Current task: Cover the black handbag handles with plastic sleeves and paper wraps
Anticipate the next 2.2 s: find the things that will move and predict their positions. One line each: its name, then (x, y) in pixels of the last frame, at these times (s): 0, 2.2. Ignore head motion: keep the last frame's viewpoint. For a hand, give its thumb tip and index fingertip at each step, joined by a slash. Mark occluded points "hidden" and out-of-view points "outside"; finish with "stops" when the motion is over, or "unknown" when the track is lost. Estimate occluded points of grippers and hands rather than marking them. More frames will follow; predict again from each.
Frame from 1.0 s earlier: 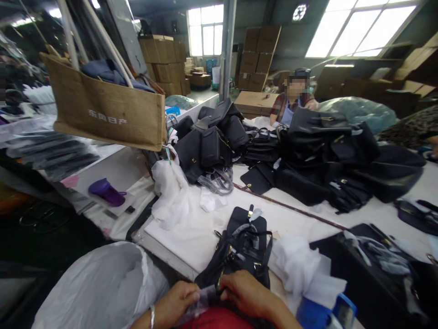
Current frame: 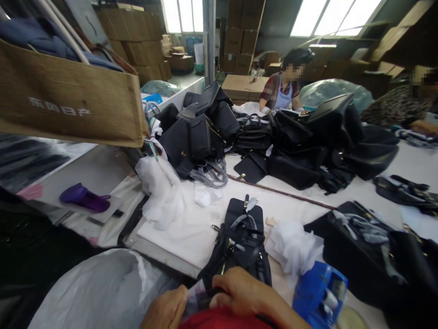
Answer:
clear plastic sleeve: (196, 295) (214, 313)
right hand: (214, 309)/(216, 298) (236, 297)/(233, 297)

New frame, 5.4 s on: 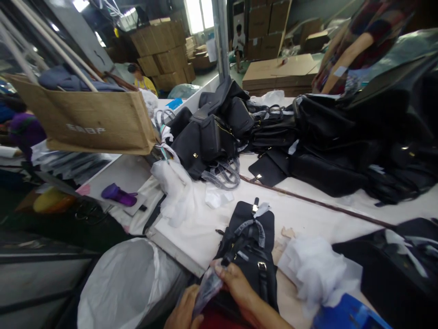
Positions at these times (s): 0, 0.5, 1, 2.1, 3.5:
clear plastic sleeve: (207, 288) (183, 306) (202, 293) (210, 282) (227, 253)
right hand: (218, 267)/(212, 268) (215, 271)/(211, 272) (212, 278)/(209, 277) (225, 271)/(223, 265) (239, 248)/(237, 248)

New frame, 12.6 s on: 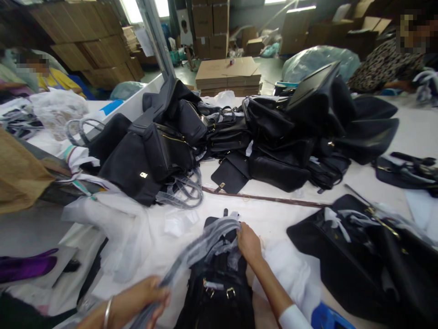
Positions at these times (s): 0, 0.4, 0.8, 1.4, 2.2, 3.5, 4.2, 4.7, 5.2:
black handbag with gold buckles: (218, 285) (219, 292) (215, 300) (209, 290) (223, 284) (223, 284) (223, 284) (221, 301) (216, 303)
clear plastic sleeve: (188, 258) (224, 207) (223, 196) stops
white paper wrap sheet: hidden hidden hidden hidden hidden (342, 274) outside outside outside
left hand: (180, 266)/(178, 279) (227, 218)/(226, 222) (182, 297)/(190, 292) (178, 295)/(183, 299) (199, 291)/(209, 284) (300, 284)/(302, 264) (241, 318)/(250, 299) outside outside
right hand: (239, 231)/(238, 230) (240, 243)/(242, 234) (223, 317)/(218, 321) (192, 302)/(202, 308) outside/(338, 323) (373, 282)/(360, 279) (264, 320)/(261, 323) (190, 321)/outside unknown

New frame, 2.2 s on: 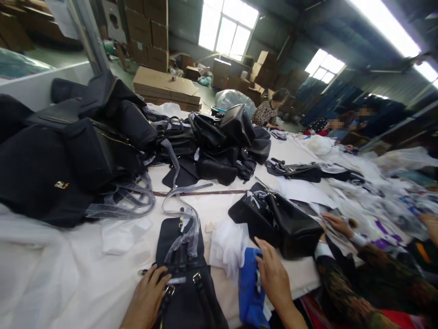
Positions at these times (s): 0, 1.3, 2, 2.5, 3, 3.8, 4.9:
black handbag with gold buckles: (183, 281) (183, 281) (183, 281) (184, 288) (180, 289) (173, 292) (173, 297)
white paper wrap sheet: hidden (256, 222) (207, 284) outside outside outside outside
left hand: (161, 288)/(171, 277) (238, 240)/(238, 228) (206, 259)/(210, 251) outside outside outside/(139, 326) outside/(147, 317)
right hand: (259, 257)/(255, 245) (267, 220)/(263, 222) (220, 258)/(219, 263) (155, 318)/outside unknown

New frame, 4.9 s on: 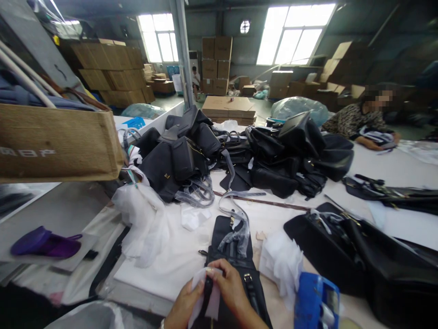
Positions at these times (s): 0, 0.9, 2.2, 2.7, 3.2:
white paper wrap sheet: (205, 289) (206, 290) (210, 279) (213, 278) (221, 278)
left hand: (205, 279)/(213, 274) (211, 285)/(214, 276) (215, 282)/(217, 274) (214, 276)/(218, 271) (221, 284)/(224, 271)
right hand: (211, 270)/(210, 270) (213, 268)/(211, 272) (215, 268)/(218, 279) (217, 275)/(215, 278) (223, 272)/(225, 283)

